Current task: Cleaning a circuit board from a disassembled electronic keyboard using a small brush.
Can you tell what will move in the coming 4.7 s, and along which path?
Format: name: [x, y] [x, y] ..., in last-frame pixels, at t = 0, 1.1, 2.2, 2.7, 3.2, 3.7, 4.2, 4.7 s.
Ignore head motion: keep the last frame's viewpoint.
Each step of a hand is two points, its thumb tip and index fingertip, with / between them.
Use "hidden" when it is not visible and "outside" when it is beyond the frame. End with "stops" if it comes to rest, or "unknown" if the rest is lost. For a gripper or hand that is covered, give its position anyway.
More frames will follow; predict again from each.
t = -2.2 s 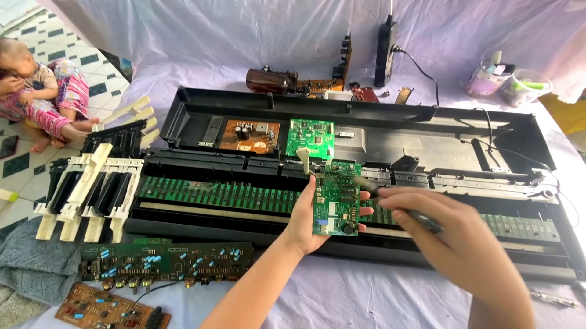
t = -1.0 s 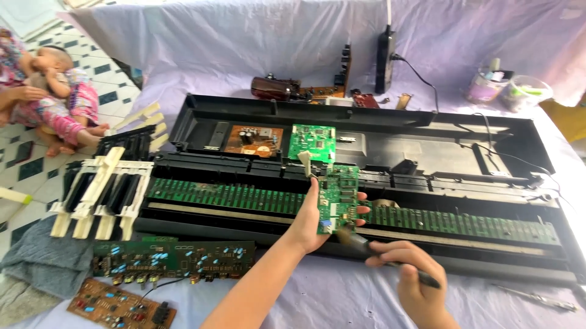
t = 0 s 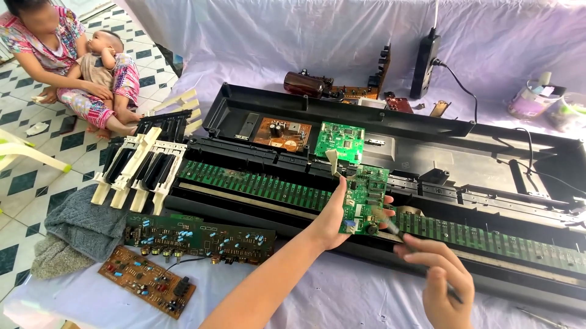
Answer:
green circuit board with white cable: [364, 200] [365, 202] [368, 204] [368, 203] [355, 193] [371, 204] [374, 209] [373, 211]
small black-handled paintbrush: [412, 250] [410, 249] [396, 254] [387, 257] [377, 265] [393, 259] [402, 264] [395, 274]
left hand: [343, 174]/[386, 187] [347, 176]/[387, 189] [352, 179]/[389, 190] [349, 178]/[390, 195] [335, 175]/[373, 178] [354, 187]/[384, 182] [364, 194]/[386, 187] [366, 196]/[386, 190]
right hand: [436, 264]/[404, 263] [421, 273]/[402, 258] [403, 270]/[387, 274] [393, 284]/[381, 272] [385, 287]/[372, 285] [403, 286]/[389, 274] [424, 287]/[398, 279] [416, 294]/[391, 289]

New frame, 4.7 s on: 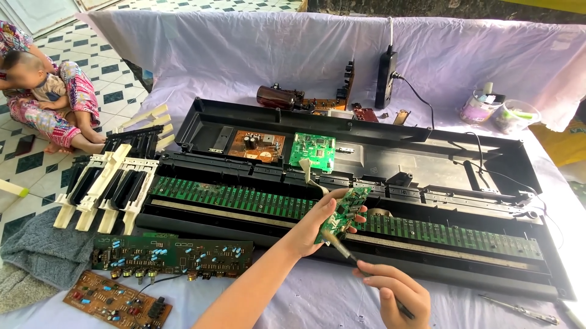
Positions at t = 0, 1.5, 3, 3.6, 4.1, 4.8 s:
small black-handled paintbrush: [365, 271] [406, 237] [410, 232] [408, 235] [418, 231] [382, 244]
left hand: [336, 199]/[355, 193] [332, 200]/[357, 196] [334, 197]/[359, 194] [327, 193]/[357, 191] [320, 184]/[355, 189] [323, 189]/[356, 190]
right hand: [384, 287]/[363, 286] [429, 265]/[424, 252] [424, 252]/[413, 242] [435, 257]/[421, 249] [444, 246]/[431, 239] [398, 263]/[384, 257]

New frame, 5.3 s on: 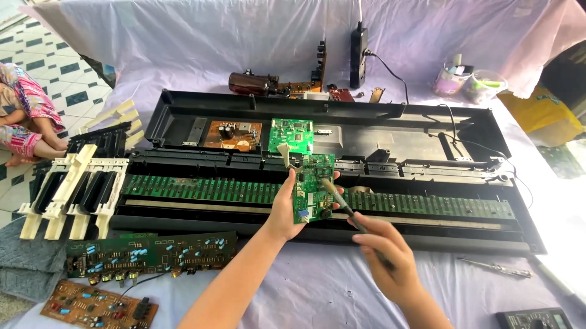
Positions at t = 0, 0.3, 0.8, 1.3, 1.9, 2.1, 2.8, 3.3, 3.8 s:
small black-handled paintbrush: [355, 221] [359, 223] [358, 231] [357, 233] [355, 219] [351, 233] [361, 221] [342, 211] [352, 227]
right hand: [367, 245]/[355, 240] [367, 240]/[361, 230] [367, 239]/[359, 236] [365, 247]/[353, 246] [362, 243]/[349, 244] [372, 252]/[349, 250] [400, 231]/[370, 228] [336, 222]/[334, 230] [349, 235]/[337, 236]

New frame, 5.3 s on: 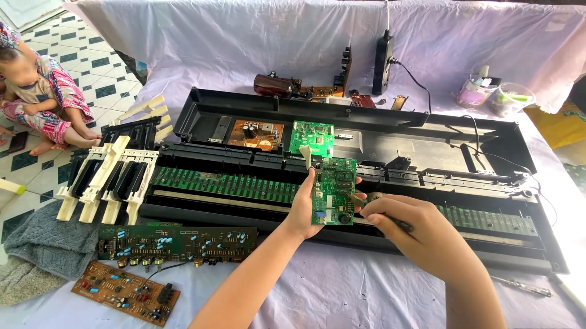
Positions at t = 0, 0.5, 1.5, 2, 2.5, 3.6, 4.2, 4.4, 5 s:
small black-handled paintbrush: [379, 212] [378, 231] [369, 223] [365, 223] [378, 189] [372, 232] [371, 211] [370, 215] [373, 204]
left hand: [313, 166]/[355, 172] [311, 166]/[352, 170] [306, 165]/[346, 166] [307, 164]/[345, 167] [311, 165]/[349, 168] [304, 165]/[345, 166] stops
right hand: [372, 216]/[361, 218] [373, 236]/[360, 240] [367, 226]/[354, 231] [363, 232]/[351, 234] [377, 201]/[360, 197] [368, 231]/[369, 248] [373, 205]/[364, 223] [369, 209]/[359, 229] [376, 199]/[366, 218]

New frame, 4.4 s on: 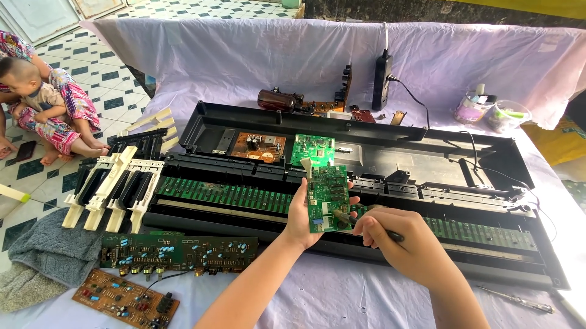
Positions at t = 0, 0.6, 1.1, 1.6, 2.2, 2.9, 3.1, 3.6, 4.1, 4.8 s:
small black-handled paintbrush: [368, 226] [371, 215] [365, 227] [359, 248] [365, 235] [366, 230] [376, 201] [385, 193] [368, 217] [382, 202]
right hand: [367, 219]/[357, 240] [374, 210]/[364, 229] [365, 220]/[357, 238] [358, 241]/[350, 260] [369, 232]/[356, 247] [365, 229]/[351, 239] [378, 210]/[366, 215] [388, 196]/[372, 201] [366, 225]/[351, 222] [388, 198]/[372, 201]

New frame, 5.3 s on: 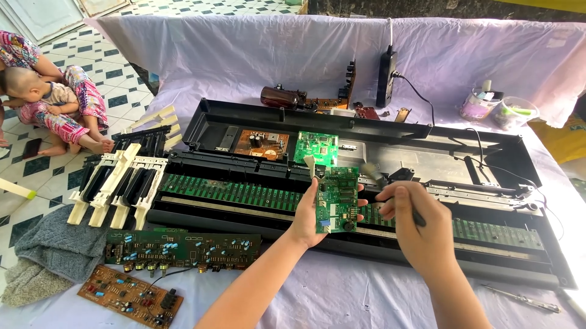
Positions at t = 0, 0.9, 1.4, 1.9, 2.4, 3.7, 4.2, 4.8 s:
small black-handled paintbrush: [394, 194] [369, 229] [371, 236] [380, 216] [374, 242] [371, 249] [362, 233] [353, 243]
right hand: [401, 191]/[383, 199] [366, 234]/[353, 238] [365, 243]/[355, 252] [372, 231]/[360, 234] [376, 243]/[363, 255] [366, 256]/[354, 263] [360, 241]/[347, 246] [346, 266]/[347, 272]

